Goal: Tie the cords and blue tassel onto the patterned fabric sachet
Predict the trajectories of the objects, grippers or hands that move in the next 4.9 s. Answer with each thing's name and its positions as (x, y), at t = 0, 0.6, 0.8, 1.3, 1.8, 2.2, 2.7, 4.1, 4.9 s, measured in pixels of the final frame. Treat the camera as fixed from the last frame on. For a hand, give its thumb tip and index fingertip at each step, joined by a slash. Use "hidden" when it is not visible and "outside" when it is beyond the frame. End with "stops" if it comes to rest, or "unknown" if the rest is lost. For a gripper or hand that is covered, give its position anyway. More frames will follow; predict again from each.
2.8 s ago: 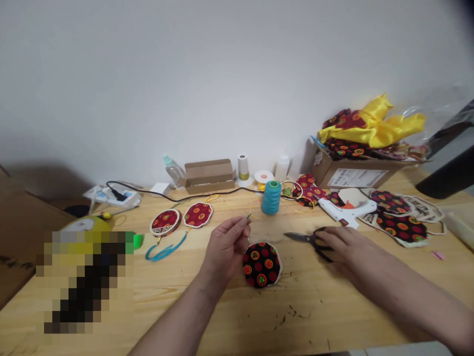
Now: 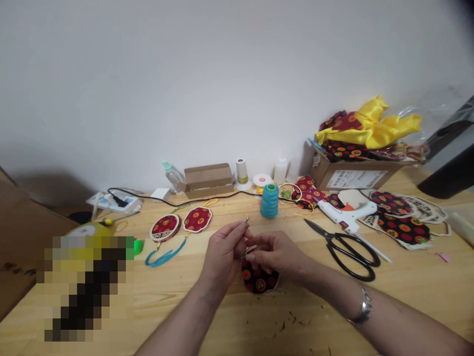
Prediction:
left hand: (246, 224)/(249, 232) (247, 223)/(251, 230) (251, 226)/(255, 233) (244, 222)/(246, 226) (249, 226)/(253, 221) (254, 228)/(255, 224) (244, 223)/(247, 226) (253, 229)/(255, 232) (250, 226)/(252, 230)
right hand: (247, 258)/(240, 251) (246, 259)/(245, 258) (246, 258)/(247, 262) (252, 279)/(253, 281) (248, 248)/(243, 239) (249, 245)/(245, 237) (246, 259)/(245, 264) (258, 236)/(254, 244) (254, 271)/(261, 293)

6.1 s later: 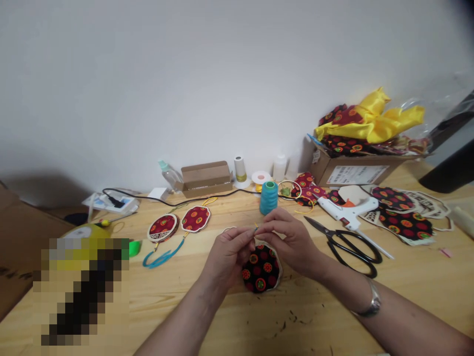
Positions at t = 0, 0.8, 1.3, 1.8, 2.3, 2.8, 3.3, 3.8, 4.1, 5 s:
right hand: (260, 233)/(255, 236) (263, 231)/(266, 241) (260, 234)/(265, 243) (260, 233)/(261, 242) (262, 235)/(261, 244) (259, 228)/(262, 238) (258, 234)/(257, 243) (256, 237)/(254, 243) (255, 233)/(254, 242) (260, 234)/(261, 244)

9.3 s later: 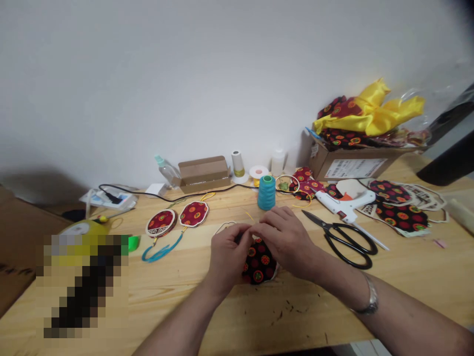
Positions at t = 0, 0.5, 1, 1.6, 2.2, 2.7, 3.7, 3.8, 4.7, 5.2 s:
blue tassel with yellow cord: (250, 229) (251, 227) (247, 223) (245, 221) (246, 220) (246, 220) (248, 224) (249, 224) (252, 228) (248, 221)
left hand: (251, 231)/(257, 232) (252, 228)/(256, 230) (247, 222)/(250, 229) (246, 221)/(247, 232) (246, 220)/(248, 234) (246, 221)/(250, 231) (249, 224)/(253, 224) (249, 225)/(253, 223) (251, 231)/(256, 234) (248, 220)/(250, 233)
right hand: (259, 232)/(252, 232) (259, 231)/(255, 236) (253, 244)/(249, 252) (248, 260)/(246, 266) (254, 242)/(262, 264) (244, 244)/(239, 227) (258, 236)/(252, 245) (258, 237)/(252, 247) (255, 252)/(256, 265) (261, 251)/(249, 255)

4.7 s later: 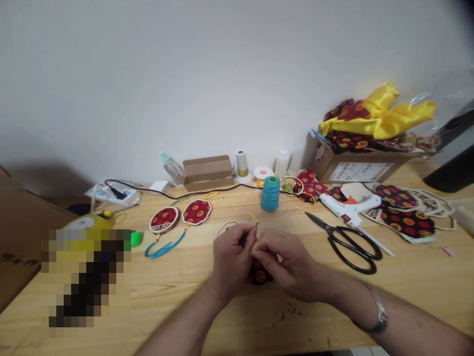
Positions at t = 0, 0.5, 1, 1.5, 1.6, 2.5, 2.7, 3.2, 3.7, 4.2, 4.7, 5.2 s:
blue tassel with yellow cord: (256, 227) (253, 221) (260, 226) (263, 227) (263, 229) (252, 225) (249, 228) (249, 252) (245, 256) (250, 252) (264, 214) (251, 219)
left hand: (255, 230)/(260, 234) (253, 220)/(253, 233) (260, 226)/(264, 238) (263, 228)/(266, 228) (264, 230)/(268, 234) (249, 218)/(252, 218) (247, 215)/(251, 216) (261, 231)/(264, 235) (262, 234)/(265, 244) (264, 233)/(267, 241) (252, 220)/(257, 226) (253, 221)/(257, 227)
right hand: (260, 252)/(260, 264) (266, 251)/(254, 254) (261, 221)/(261, 227) (265, 221)/(265, 230) (265, 223)/(266, 231) (252, 235)/(255, 248) (251, 241)/(253, 255) (260, 225)/(253, 228) (263, 233)/(260, 232) (264, 218)/(266, 221) (280, 207)/(276, 210) (259, 243)/(253, 246)

